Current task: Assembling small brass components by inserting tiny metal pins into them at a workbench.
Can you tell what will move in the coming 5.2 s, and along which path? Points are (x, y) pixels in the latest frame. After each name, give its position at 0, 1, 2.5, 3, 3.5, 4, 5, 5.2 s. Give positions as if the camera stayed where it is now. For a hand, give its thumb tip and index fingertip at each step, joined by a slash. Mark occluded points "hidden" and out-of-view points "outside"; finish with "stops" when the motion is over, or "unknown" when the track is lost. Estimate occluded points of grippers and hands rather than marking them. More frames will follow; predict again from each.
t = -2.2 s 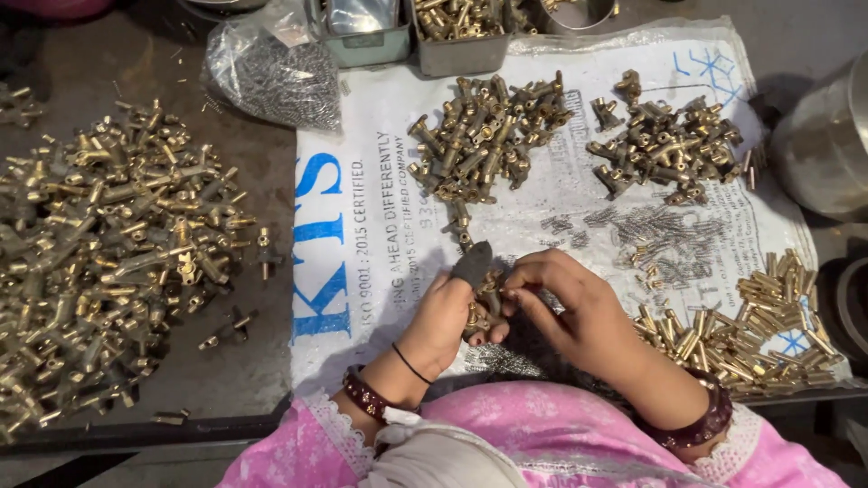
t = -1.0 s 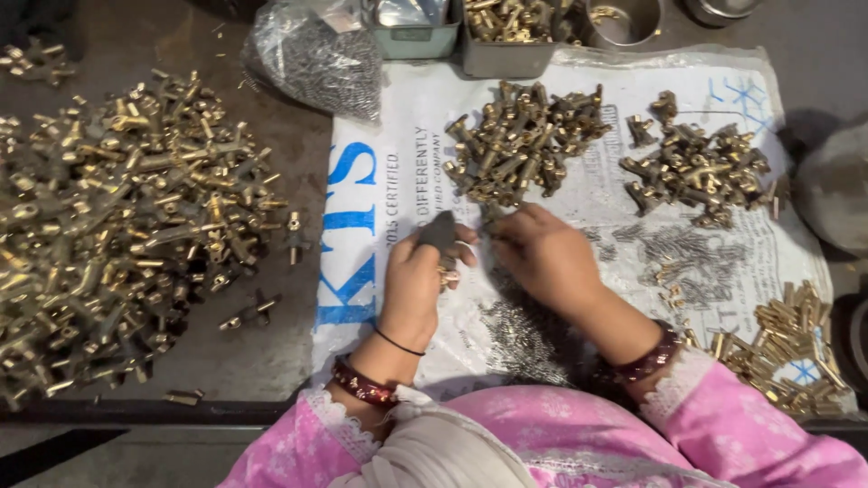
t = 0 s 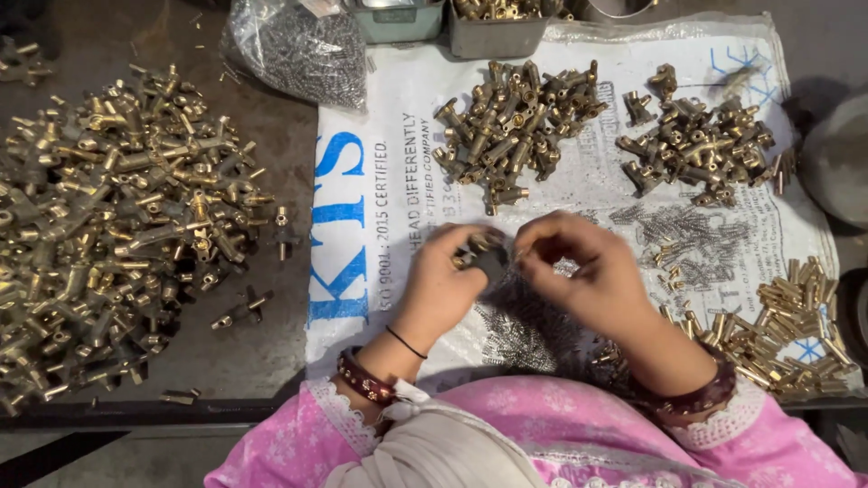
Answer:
handful of brass fittings: (477, 249) (499, 280) (519, 298) (491, 298) (483, 280) (494, 292) (480, 285) (461, 272)
left hand: (484, 263)/(494, 233) (503, 285)/(531, 266) (537, 320)/(544, 309) (509, 266)/(530, 278) (483, 229)/(510, 272) (497, 248)/(518, 268) (479, 252)/(509, 236) (464, 234)/(486, 227)
right hand: (525, 272)/(517, 252) (802, 253)/(827, 258) (550, 286)/(551, 275) (683, 241)/(683, 223) (661, 259)/(667, 243) (525, 277)/(526, 265) (526, 225)/(524, 215) (555, 209)/(556, 199)

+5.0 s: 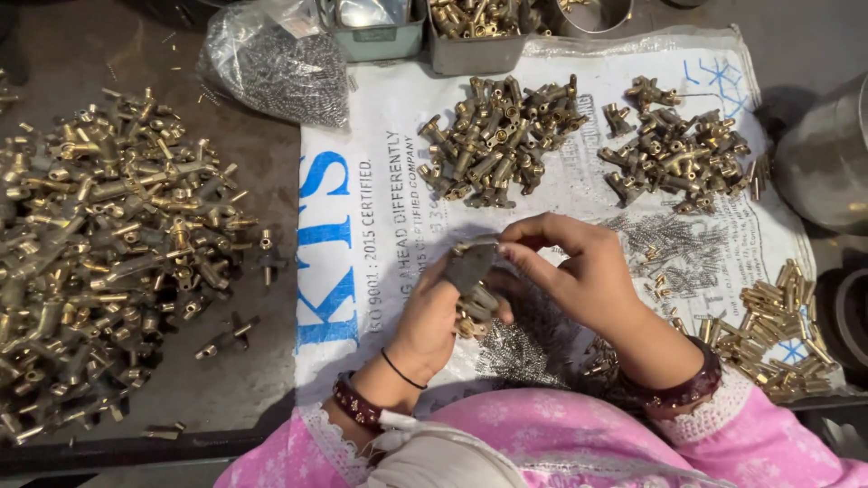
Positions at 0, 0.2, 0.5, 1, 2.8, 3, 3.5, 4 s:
handful of brass fittings: (473, 304) (454, 291) (459, 282) (435, 183) hidden (419, 244) (562, 301) (557, 315)
left hand: (472, 271)/(500, 254) (456, 252)/(478, 244) (486, 286)/(496, 272) (428, 194)/(440, 156) unknown
right hand: (517, 243)/(515, 232) (546, 224)/(547, 214) (536, 259)/(541, 243) (600, 260)/(595, 239) (789, 299)/(791, 289) (789, 289)/(791, 280) (639, 298)/(631, 277) (578, 307)/(587, 295)

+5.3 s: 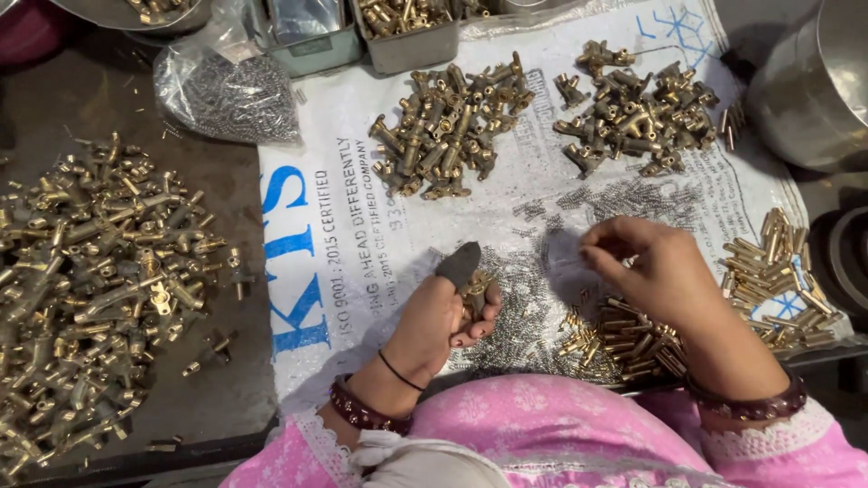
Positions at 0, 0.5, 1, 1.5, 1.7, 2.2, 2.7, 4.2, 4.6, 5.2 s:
handful of brass fittings: (473, 297) (475, 305) (458, 301) (447, 274) (451, 275) (457, 269) (480, 280) (476, 276) (488, 280) (460, 292)
left hand: (470, 250)/(493, 300) (472, 265)/(492, 294) (466, 258)/(471, 295) (465, 287)/(466, 245) (477, 281)/(470, 252) (481, 283)/(489, 253) (497, 299)/(504, 271) (488, 290)/(507, 269) (497, 301)/(507, 275) (466, 264)/(483, 279)
right hand: (588, 260)/(588, 243) (497, 302)/(496, 285) (499, 170)/(493, 148) (515, 188)/(513, 174) (531, 199)/(525, 189) (549, 214)/(548, 196) (507, 270)/(501, 262) (583, 215)/(567, 194) (521, 253)/(506, 240) (635, 213)/(629, 197)

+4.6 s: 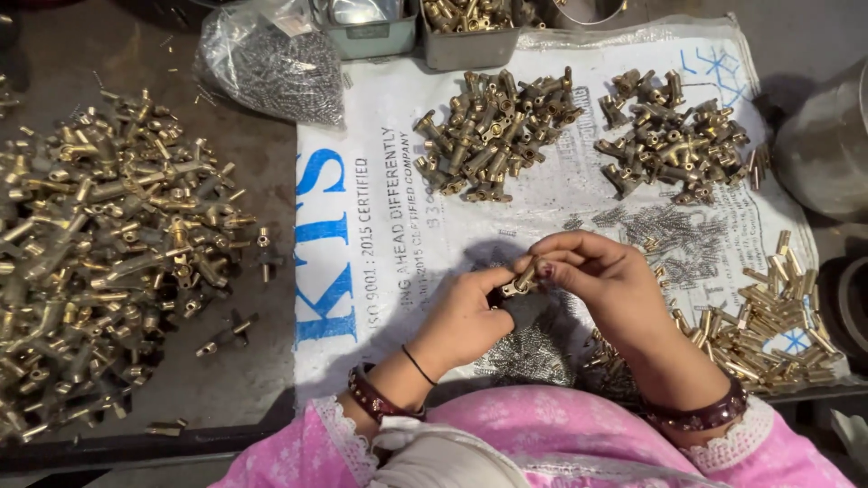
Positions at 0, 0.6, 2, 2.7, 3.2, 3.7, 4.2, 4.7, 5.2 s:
handful of brass fittings: (513, 287) (482, 297) (474, 289) (492, 303) (486, 300) (488, 300) (485, 299) (488, 315) (471, 295)
brass T-shaped fitting: hidden hidden hidden hidden hidden hidden hidden (513, 300) (505, 209)
left hand: (520, 310)/(532, 285) (492, 269)/(507, 286) (477, 246)/(497, 275) (483, 258)/(509, 280) (491, 259)/(512, 281) (491, 263)/(516, 276) (481, 256)/(509, 281) (498, 282)/(515, 293) (481, 259)/(500, 274)
right hand: (552, 265)/(538, 249) (659, 238)/(654, 221) (648, 266)/(653, 247) (516, 292)/(520, 277) (516, 304)/(522, 283) (519, 292)/(525, 274) (519, 292)/(521, 277) (526, 311)/(528, 296) (508, 213)/(514, 198)

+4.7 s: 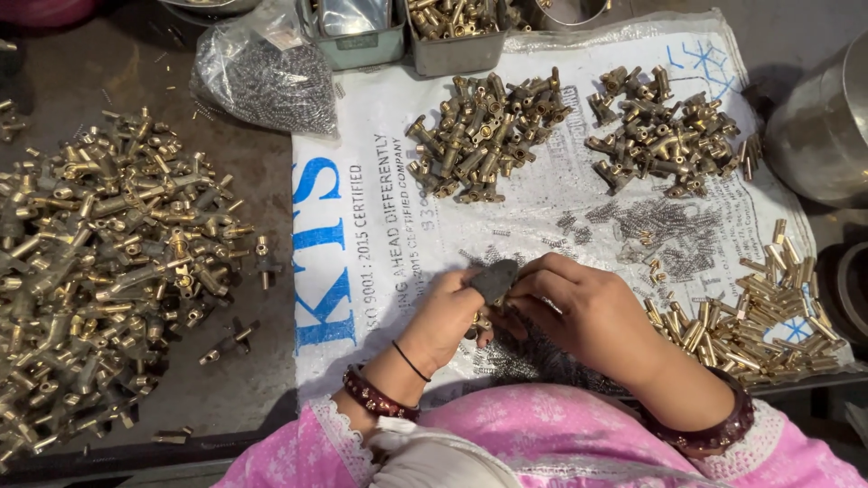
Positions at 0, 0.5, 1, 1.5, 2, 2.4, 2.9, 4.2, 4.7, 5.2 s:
handful of brass fittings: (486, 314) (468, 294) (460, 271) (488, 293) (461, 264) (470, 274) (501, 288) (478, 300) (467, 293) (482, 312)
brass T-shaped fitting: (507, 298) (498, 208) (484, 199) stops
left hand: (494, 280)/(512, 292) (476, 258)/(496, 273) (480, 284)/(495, 260) (503, 309)/(512, 280) (474, 277)/(493, 249) (482, 283)/(504, 258) (515, 302)/(523, 289) (491, 264)/(513, 284) (460, 240)/(496, 281) (480, 259)/(506, 277)
right hand: (522, 309)/(523, 294) (502, 212)/(508, 196) (507, 246)/(504, 228) (517, 281)/(514, 268) (688, 289)/(690, 276) (679, 311)/(690, 296) (546, 274)/(536, 259) (630, 286)/(624, 269) (602, 312)/(612, 299) (515, 297)/(514, 281)

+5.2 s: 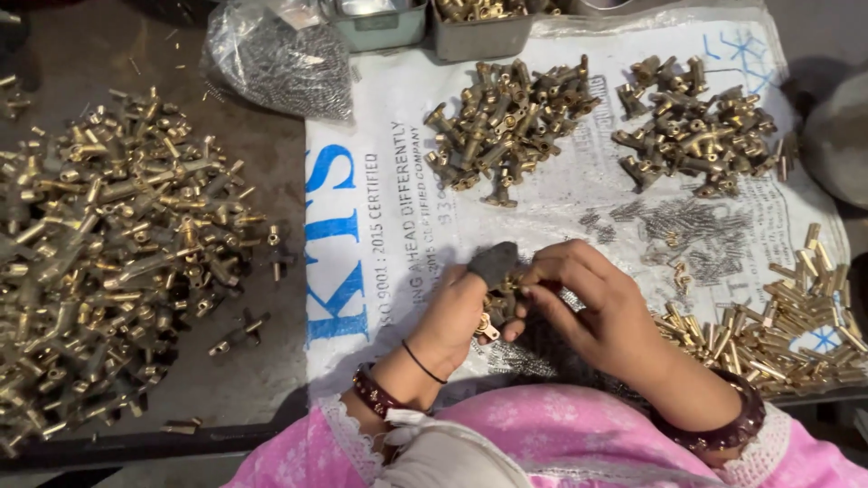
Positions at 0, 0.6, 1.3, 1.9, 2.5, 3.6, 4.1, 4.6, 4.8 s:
handful of brass fittings: (496, 310) (492, 306) (467, 269) (455, 262) (478, 272) (492, 270) (491, 270) (455, 270) (224, 221)
brass T-shaped fitting: hidden hidden (511, 205) (501, 181) stops
left hand: (495, 255)/(522, 275) (486, 247)/(522, 284) (492, 272)/(503, 257) (475, 247)/(484, 237) (512, 282)/(499, 244) (518, 281)/(522, 260) (504, 289)/(511, 253) (456, 260)/(472, 225) (244, 209)/(234, 166)
right hand: (533, 297)/(532, 281) (544, 298)/(541, 284) (522, 216)/(511, 197) (542, 257)/(534, 230) (546, 247)/(535, 221) (583, 194)/(587, 156) (534, 266)/(527, 228) (643, 249)/(650, 214) (809, 235)/(821, 225)

